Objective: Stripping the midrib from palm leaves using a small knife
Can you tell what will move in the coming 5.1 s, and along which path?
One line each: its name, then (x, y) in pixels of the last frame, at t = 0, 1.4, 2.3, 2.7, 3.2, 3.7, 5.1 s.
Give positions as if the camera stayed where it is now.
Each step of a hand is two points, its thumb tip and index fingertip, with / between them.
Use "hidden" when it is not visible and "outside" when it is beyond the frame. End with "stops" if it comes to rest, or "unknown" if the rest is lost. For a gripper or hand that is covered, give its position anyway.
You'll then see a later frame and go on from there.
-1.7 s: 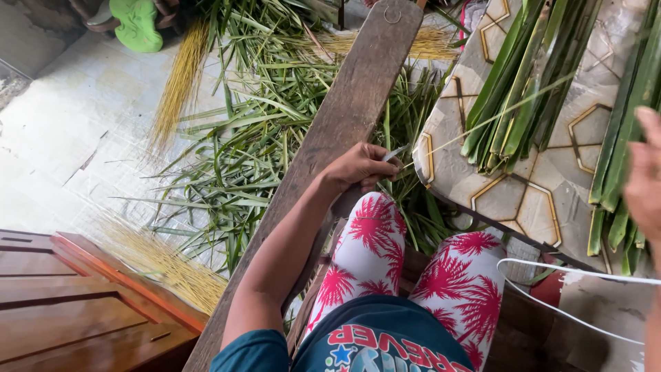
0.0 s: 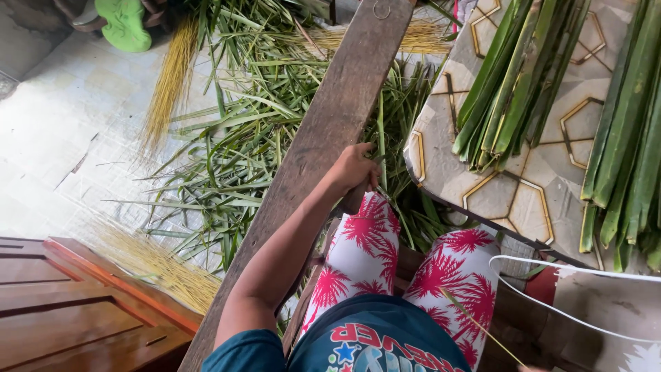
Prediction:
small knife with dark handle: (359, 184) (362, 166) (352, 162) (356, 167) stops
left hand: (375, 165)/(377, 147) (375, 153)/(381, 143) (362, 144)/(368, 134) (367, 152)/(374, 141) (371, 158)/(379, 149) (367, 154)/(375, 146) (367, 153)/(374, 143)

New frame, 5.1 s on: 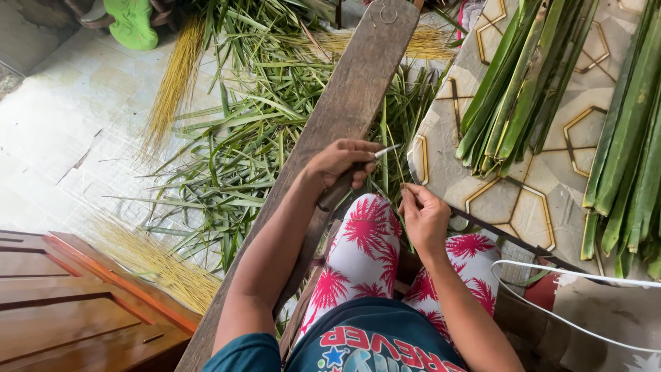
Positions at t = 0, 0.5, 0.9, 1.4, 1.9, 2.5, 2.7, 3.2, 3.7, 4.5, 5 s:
small knife with dark handle: (357, 169) (360, 172) (346, 159) (363, 172) (356, 164) (360, 167) (355, 162) (354, 167) (350, 162) stops
left hand: (371, 153)/(378, 144) (373, 157)/(384, 147) (356, 139)/(363, 127) (377, 159)/(387, 150) (365, 146)/(373, 136) (376, 154)/(386, 144) (367, 146)/(377, 135) (365, 148)/(372, 137) (357, 149)/(363, 124) (356, 155)/(359, 119) (369, 160)/(376, 141)
right hand: (405, 192)/(399, 186) (402, 192)/(398, 184) (400, 206)/(394, 201) (404, 181)/(398, 178) (399, 196)/(393, 193) (406, 180)/(399, 176) (403, 192)/(396, 188) (406, 198)/(400, 194) (404, 201)/(398, 197) (408, 199)/(403, 195) (407, 202)/(403, 197)

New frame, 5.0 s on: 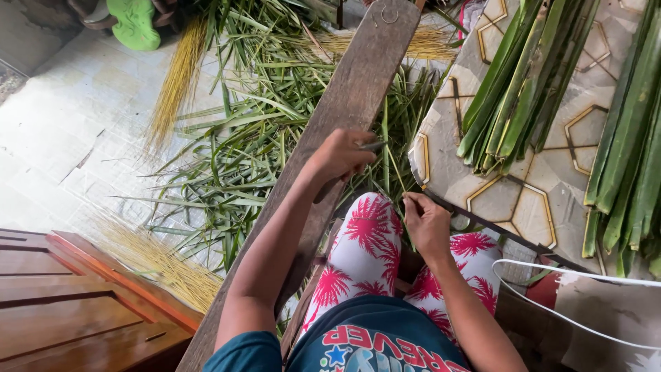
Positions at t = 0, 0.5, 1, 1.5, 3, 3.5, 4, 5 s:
small knife with dark handle: (349, 163) (356, 179) (204, 148) (108, 271) (314, 141) (412, 137) (378, 142) (377, 150)
thin palm midrib: (399, 176) (388, 195) hidden hidden hidden hidden hidden hidden
left hand: (370, 159)/(377, 141) (382, 182)/(376, 179) (231, 141)/(231, 139) (112, 254)/(108, 259) (328, 118)/(333, 111) (427, 114)/(437, 111) (386, 124)/(400, 121) (389, 131)/(402, 131)
right hand: (407, 201)/(404, 196) (400, 205)/(396, 201) (416, 236)/(410, 232) (416, 238)/(411, 233) unknown

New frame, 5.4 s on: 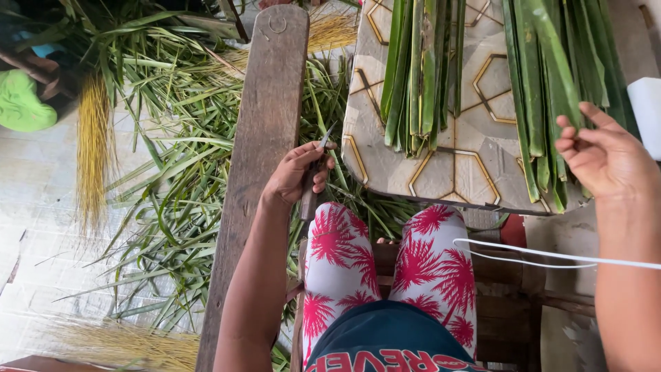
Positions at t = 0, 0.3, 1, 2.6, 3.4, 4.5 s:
small knife with dark handle: (314, 172) (314, 172) (314, 170) (300, 170) stops
long green palm leaf: (555, 57) (591, 65) (639, 162) (269, 131) (267, 119) (297, 116)
left hand: (319, 150)/(331, 146) (319, 150)/(332, 145) (321, 151)/(330, 145) (310, 141)/(310, 153) (312, 143)/(320, 153) (313, 145)/(321, 150)
right hand: (583, 132)/(585, 105) (588, 164)/(580, 124) (597, 193)/(611, 158) unknown

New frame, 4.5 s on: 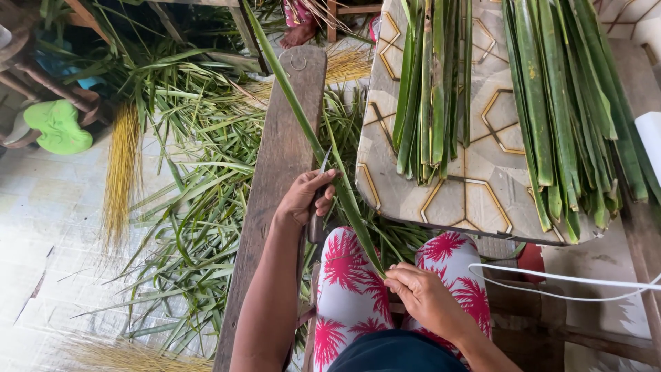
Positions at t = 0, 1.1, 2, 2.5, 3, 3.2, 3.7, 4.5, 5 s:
small knife with dark handle: (319, 194) (318, 194) (317, 191) (315, 189) (322, 192) (323, 194) (330, 206) (332, 214) (330, 212)
long green palm leaf: (315, 145) (318, 146) (304, 143) (301, 135) (315, 118) (317, 111) (326, 105) stops
left hand: (329, 171)/(336, 176) (330, 171)/(338, 177) (327, 168)/(329, 174) (327, 165)/(328, 172) (327, 166)/(338, 159) (330, 170)/(340, 157) (340, 182)/(347, 166) (338, 192)/(344, 176) (336, 188)/(343, 174)
right hand: (387, 288)/(385, 278) (382, 292)/(381, 290) (393, 276)/(414, 271) (379, 252)/(378, 252) (358, 185)/(361, 201) (355, 181)/(357, 195) (356, 174)/(354, 179) stops

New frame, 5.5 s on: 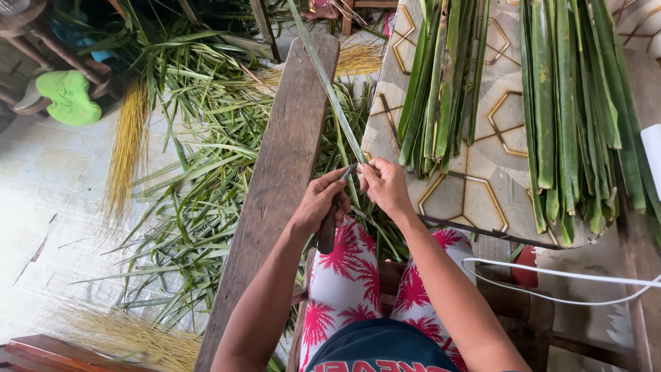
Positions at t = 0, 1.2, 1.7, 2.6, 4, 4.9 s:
long green palm leaf: (334, 101) (332, 106) (323, 105) (300, 110) (291, 113) (308, 130)
right hand: (362, 168)/(360, 174) (362, 168)/(359, 176) (355, 171)/(358, 176) (352, 178)/(357, 175) (363, 203)/(365, 204) (391, 248)/(394, 237)

